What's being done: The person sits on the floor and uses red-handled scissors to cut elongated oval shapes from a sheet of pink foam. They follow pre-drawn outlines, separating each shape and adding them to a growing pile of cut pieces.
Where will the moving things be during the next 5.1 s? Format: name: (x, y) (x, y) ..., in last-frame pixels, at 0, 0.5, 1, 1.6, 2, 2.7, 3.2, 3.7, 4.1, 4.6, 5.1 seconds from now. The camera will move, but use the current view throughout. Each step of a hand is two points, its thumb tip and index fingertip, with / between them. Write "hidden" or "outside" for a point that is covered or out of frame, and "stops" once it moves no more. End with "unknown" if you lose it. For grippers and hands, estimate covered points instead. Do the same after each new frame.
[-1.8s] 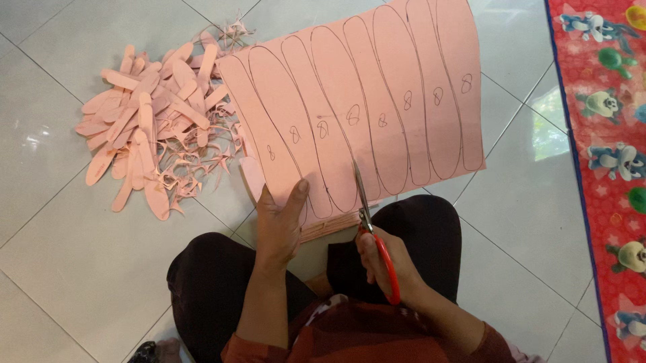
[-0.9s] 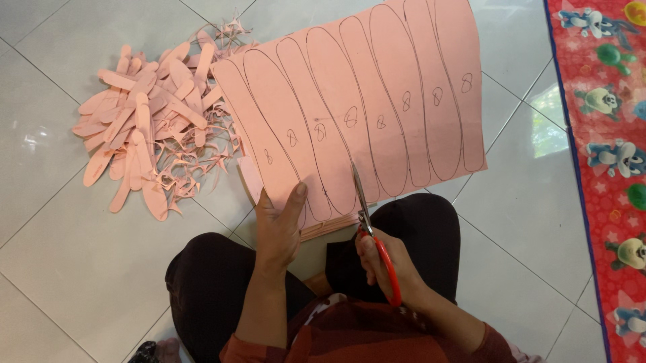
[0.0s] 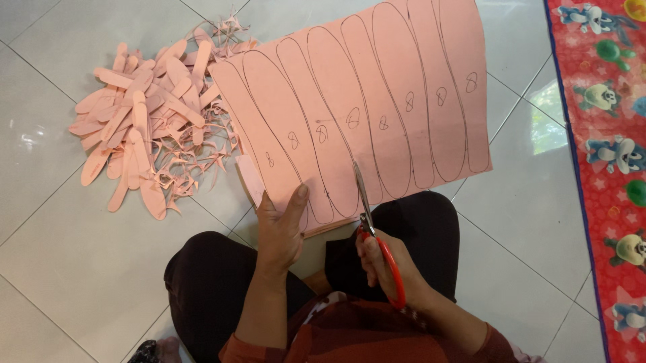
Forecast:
red-handled scissors: (372, 234) (372, 236) (374, 235) (375, 233) (374, 234) (382, 232) (382, 232) (382, 225) (382, 221) (380, 212) (376, 211)
pink foam sheet with drawn outlines: (355, 117) (356, 116) (356, 118) (354, 122) (354, 121) (369, 130) (370, 131) (373, 135) (371, 130) (357, 126) (362, 126)
left hand: (302, 189)/(299, 169) (302, 189)/(301, 171) (303, 191)/(301, 173) (304, 192)/(304, 179) (299, 194)/(297, 174) (309, 199)/(307, 179) (311, 199)/(307, 178) (315, 202)/(317, 186) (314, 198)/(315, 184) (308, 189)/(308, 174) (308, 190)/(306, 171)
right hand: (370, 234)/(363, 258) (370, 236)/(365, 260) (370, 236)/(366, 260) (377, 233)/(364, 258) (377, 234)/(368, 263) (386, 231)/(371, 259) (381, 233)/(378, 266) (383, 222)/(377, 256) (382, 218)/(379, 253) (379, 209)/(361, 238) (375, 208)/(373, 241)

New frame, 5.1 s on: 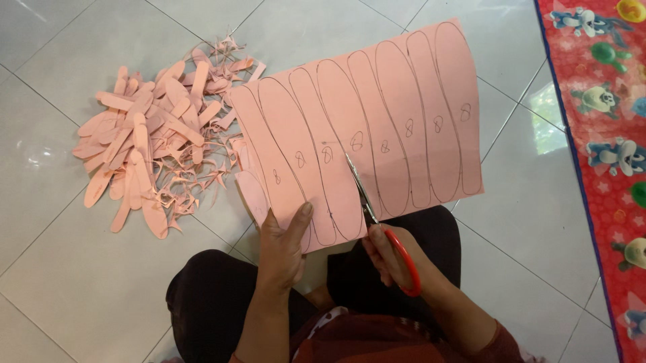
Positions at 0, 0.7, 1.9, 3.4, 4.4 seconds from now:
red-handled scissors: (376, 224) (385, 240) (385, 230) (378, 211) (382, 215)
pink foam sheet with drawn outlines: (358, 140) (338, 154) (370, 165) (370, 160) (375, 173)
left hand: (307, 206)/(304, 186) (298, 205)/(297, 190) (315, 217)/(318, 204) (320, 207)/(321, 197) (324, 221)/(330, 206)
right hand: (375, 221)/(374, 254) (387, 241)/(374, 267) (382, 232)/(377, 258) (372, 219)/(366, 223) (374, 226)/(371, 225)

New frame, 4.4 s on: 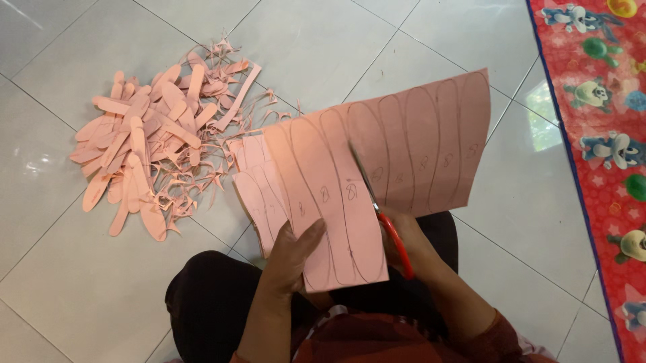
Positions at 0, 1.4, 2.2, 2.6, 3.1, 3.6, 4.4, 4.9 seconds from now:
red-handled scissors: (380, 213) (371, 206) (361, 196) (363, 198) (356, 191) (375, 168) (366, 205) (364, 215)
pink foam sheet with drawn outlines: (371, 171) (357, 193) (349, 195) (349, 197) (318, 224) (329, 236) (256, 203) (275, 222)
pink foam piece with five outlines: hidden hidden hidden hidden (393, 161) (296, 122) stops
left hand: (322, 220)/(327, 204) (318, 224)/(323, 208) (311, 224)/(318, 211) (312, 223)/(319, 211) (304, 224)/(310, 212) (317, 230)/(321, 218) (302, 198)/(315, 173) (320, 216)/(350, 195)
right hand: (372, 224)/(369, 223) (352, 226)/(347, 208) (348, 212)/(342, 199) (356, 211)/(353, 208) (349, 205)/(348, 206) (367, 172)/(370, 201) (359, 206)/(341, 211) (358, 229)/(342, 221)

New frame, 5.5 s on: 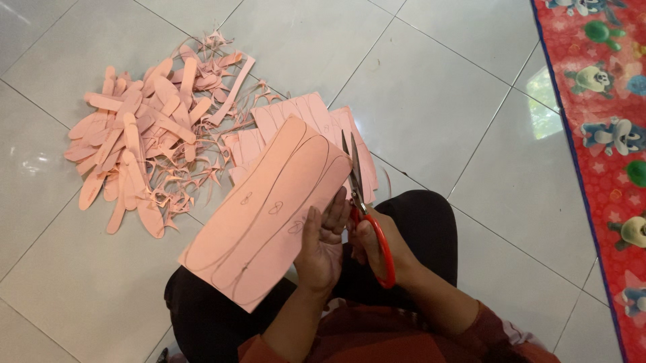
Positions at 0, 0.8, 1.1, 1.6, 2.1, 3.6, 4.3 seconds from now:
red-handled scissors: (363, 212) (368, 222) (370, 226) (371, 232) (374, 231) (385, 239) (374, 243)
pink foam sheet with drawn outlines: (268, 211) (258, 195) (259, 192) (265, 163) (270, 154) (301, 129) (316, 129)
left hand: (308, 211)/(326, 186) (324, 197)/(329, 190) (325, 197)/(331, 190) (316, 192)/(302, 180) (328, 190)/(319, 188) (310, 187)/(293, 173) (321, 192)/(315, 179)
right hand: (365, 224)/(350, 233) (364, 234)/(351, 234) (371, 237)/(359, 241) (368, 250)/(375, 253) (378, 242)/(362, 248) (378, 244)/(397, 263) (367, 246)/(379, 265)

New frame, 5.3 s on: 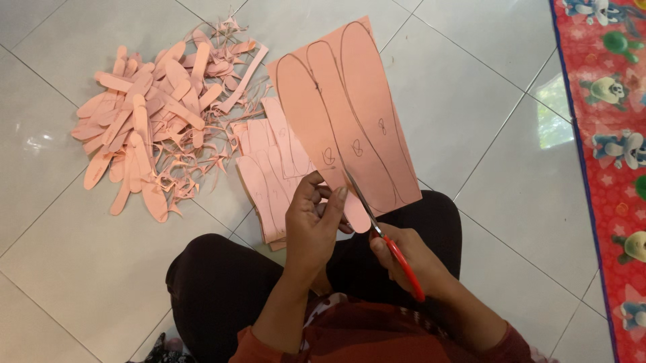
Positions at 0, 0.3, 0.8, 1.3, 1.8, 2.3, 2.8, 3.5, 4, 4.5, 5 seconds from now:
pink foam sheet with drawn outlines: (346, 127) (342, 123) (348, 130) (340, 141) (324, 139) (343, 151) (343, 150) (350, 161) (354, 164) (366, 174) (365, 175)
left hand: (342, 190)/(337, 177) (342, 190)/(336, 179) (349, 195)/(343, 182) (330, 180)/(329, 182) (316, 185)/(315, 180) (333, 194)/(331, 191) (336, 188)/(335, 183) (337, 190)/(336, 189) (325, 178)/(328, 176) (341, 187)/(341, 186) (344, 188)/(343, 186)
right hand: (371, 235)/(378, 255) (369, 236)/(373, 249) (371, 237)/(369, 236) (367, 239)/(371, 248) (373, 263)/(372, 261) (366, 249)/(350, 230) (364, 244)/(369, 252) (385, 261)/(364, 237) (370, 249)/(373, 249) (374, 242)/(367, 233) (374, 234)/(367, 215)

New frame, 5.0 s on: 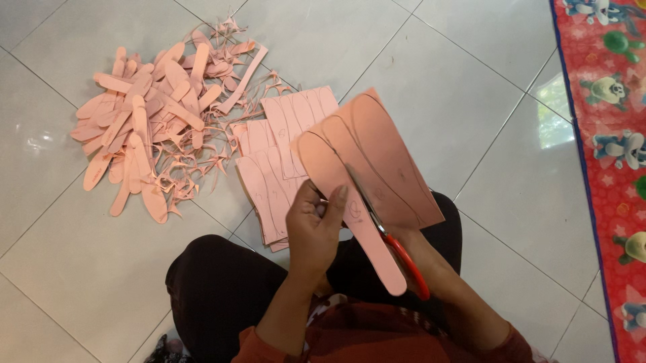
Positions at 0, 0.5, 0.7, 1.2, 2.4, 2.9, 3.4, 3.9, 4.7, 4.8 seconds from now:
red-handled scissors: (384, 233) (381, 227) (381, 228) (378, 228) (382, 217) stops
pink foam sheet with drawn outlines: (365, 175) (368, 178) (368, 178) (360, 183) (365, 205) (363, 208) (364, 211) (360, 207) (351, 226) (349, 227)
left hand: (343, 189)/(343, 187) (350, 195)/(348, 196) (349, 195)/(349, 195) (329, 178)/(332, 190) (350, 189)/(353, 200) (350, 192)/(352, 204) (354, 195)/(355, 207) (346, 186)/(352, 192) (349, 192)/(354, 203) (349, 194)/(355, 201)
right hand: (374, 235)/(367, 216) (372, 236)/(363, 231) (368, 236)/(361, 227) (369, 235)/(363, 220) (373, 231)/(366, 213) (373, 230)/(365, 222) (372, 226)/(363, 223) (371, 227)/(366, 228) (376, 226)/(375, 240) (377, 227)/(378, 242)

